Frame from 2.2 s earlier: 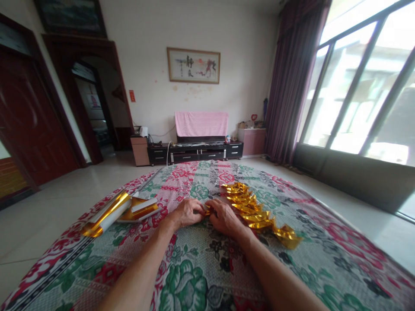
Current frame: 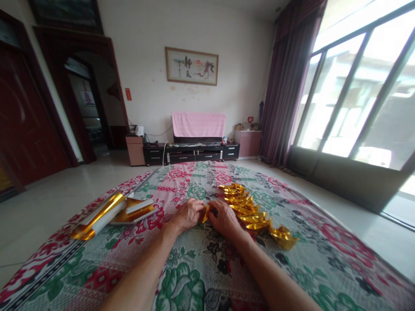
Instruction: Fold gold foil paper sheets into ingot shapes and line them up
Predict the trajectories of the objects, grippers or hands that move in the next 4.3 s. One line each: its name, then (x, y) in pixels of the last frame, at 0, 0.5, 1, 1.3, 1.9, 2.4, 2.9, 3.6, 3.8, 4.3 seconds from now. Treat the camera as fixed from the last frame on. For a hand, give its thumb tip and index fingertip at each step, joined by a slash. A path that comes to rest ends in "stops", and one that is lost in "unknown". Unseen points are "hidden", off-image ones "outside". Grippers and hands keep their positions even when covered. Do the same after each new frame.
right hand: (211, 212)/(207, 208) (212, 213)/(208, 206) (212, 213)/(208, 205) (214, 212)/(210, 205) (213, 212)/(210, 214) (213, 212)/(211, 217) (213, 213)/(210, 217) (210, 221)/(205, 218) stops

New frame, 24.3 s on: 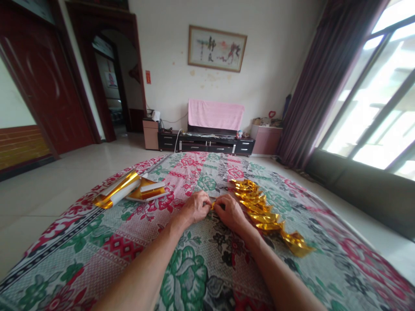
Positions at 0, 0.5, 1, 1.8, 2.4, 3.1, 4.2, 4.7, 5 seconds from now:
right hand: (217, 205)/(215, 209) (218, 205)/(214, 207) (219, 205)/(213, 207) (217, 205)/(214, 207) (218, 204)/(215, 206) (220, 202)/(213, 203) (217, 203)/(213, 205) (218, 202)/(213, 202) (220, 201)/(214, 201)

